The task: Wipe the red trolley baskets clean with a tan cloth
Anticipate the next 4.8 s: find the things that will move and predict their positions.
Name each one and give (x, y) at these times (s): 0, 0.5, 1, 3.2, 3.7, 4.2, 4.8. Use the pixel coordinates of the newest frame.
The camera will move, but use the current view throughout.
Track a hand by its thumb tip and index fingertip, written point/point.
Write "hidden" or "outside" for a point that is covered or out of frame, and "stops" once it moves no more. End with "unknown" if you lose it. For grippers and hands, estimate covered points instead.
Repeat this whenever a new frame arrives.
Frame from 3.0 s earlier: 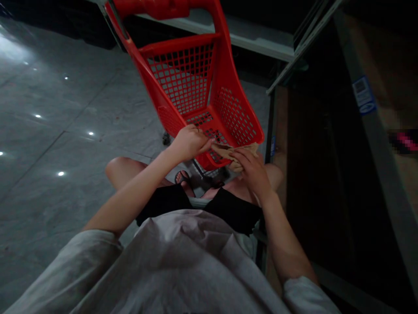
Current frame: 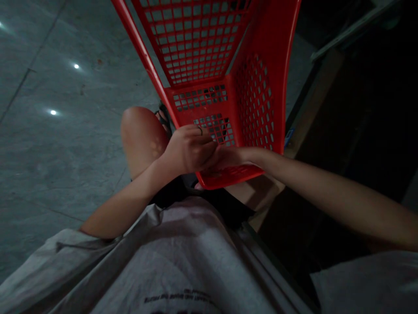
red plastic shopping trolley: (212, 83) (208, 78) (208, 77) (243, 88) (238, 89) (248, 82) (244, 87)
tan cloth: hidden hidden hidden hidden (193, 176) (220, 174) (245, 173)
left hand: (220, 148)/(206, 156) (202, 134)/(188, 139) (205, 137)/(190, 141) (210, 141)/(195, 147) (212, 140)/(197, 146) (212, 144)/(196, 149) (213, 146)/(198, 147)

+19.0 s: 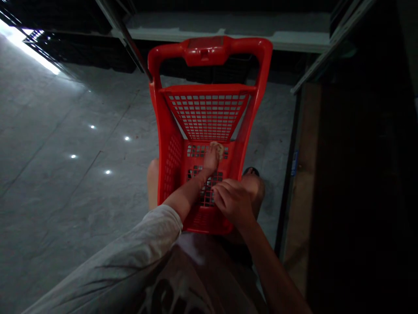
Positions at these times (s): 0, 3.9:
tan cloth: (217, 149) (209, 179)
left hand: (219, 153)/(223, 147) (206, 166)/(211, 161)
right hand: (215, 189)/(213, 193) (214, 184)/(216, 171)

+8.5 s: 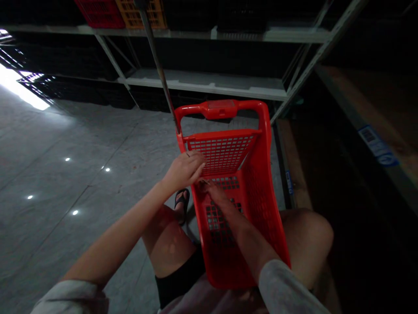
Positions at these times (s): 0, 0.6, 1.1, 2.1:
red plastic shopping trolley: (232, 188) (224, 187) (224, 191) (229, 189)
tan cloth: (204, 185) (256, 128) (242, 135) (247, 134)
left hand: (204, 166)/(207, 166) (205, 140)/(210, 131) (187, 146)/(194, 128) (196, 145)/(200, 132)
right hand: (212, 187)/(207, 184) (243, 136)/(239, 126) (239, 143)/(236, 130) (250, 143)/(246, 128)

